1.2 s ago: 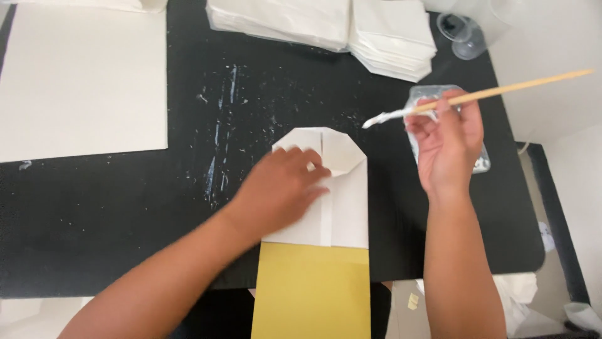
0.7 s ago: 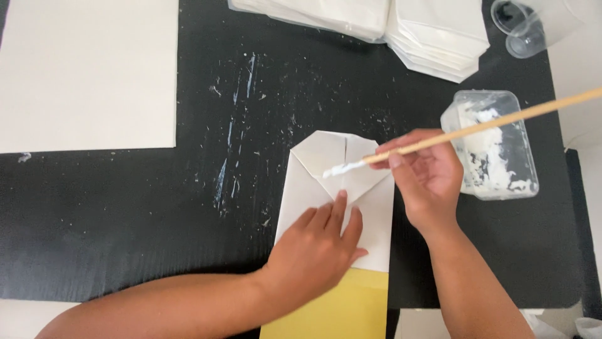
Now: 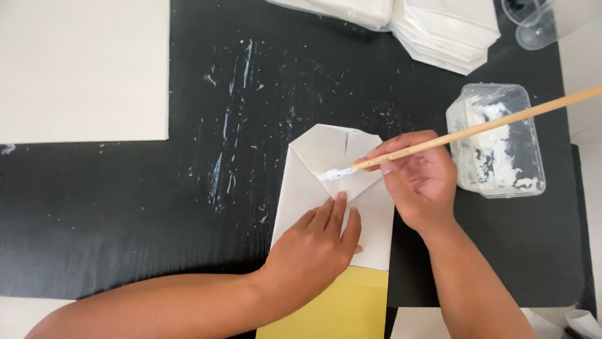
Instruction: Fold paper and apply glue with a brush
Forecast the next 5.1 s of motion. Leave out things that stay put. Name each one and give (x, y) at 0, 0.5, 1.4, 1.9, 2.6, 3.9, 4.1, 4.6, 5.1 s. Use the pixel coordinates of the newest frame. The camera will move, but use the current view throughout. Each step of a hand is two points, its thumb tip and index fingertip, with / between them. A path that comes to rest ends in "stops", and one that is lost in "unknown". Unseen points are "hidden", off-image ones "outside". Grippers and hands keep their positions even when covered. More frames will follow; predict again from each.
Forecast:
long wooden glue brush: (464, 134) (463, 136) (469, 132) (470, 135) (489, 116) (496, 110) (473, 116) (493, 109) (514, 117)
left hand: (359, 245)/(350, 212) (367, 248)/(352, 216) (365, 255)/(352, 219) (365, 254)/(351, 218) (320, 168)/(345, 152) (328, 180)/(324, 180) stops
right hand: (380, 163)/(386, 152) (385, 164)/(394, 156) (383, 170)/(389, 162) (390, 165)/(397, 158) (403, 164)/(409, 158) (405, 162)/(411, 155) (392, 168)/(397, 162) (409, 157)/(413, 153) (419, 160)/(424, 162)

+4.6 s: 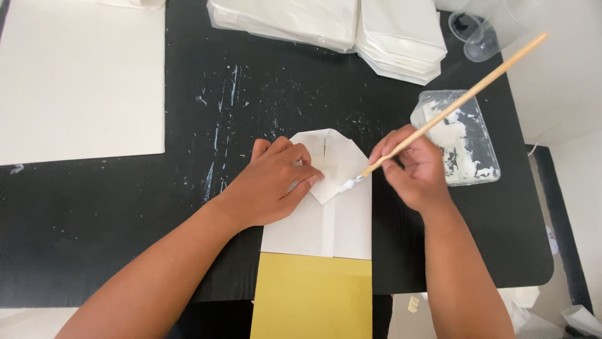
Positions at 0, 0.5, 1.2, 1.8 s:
long wooden glue brush: (445, 112) (462, 118) (468, 116) outside
right hand: (383, 159)/(385, 155) (392, 161)/(395, 161) (397, 157)/(402, 160) (527, 117)/(542, 101)

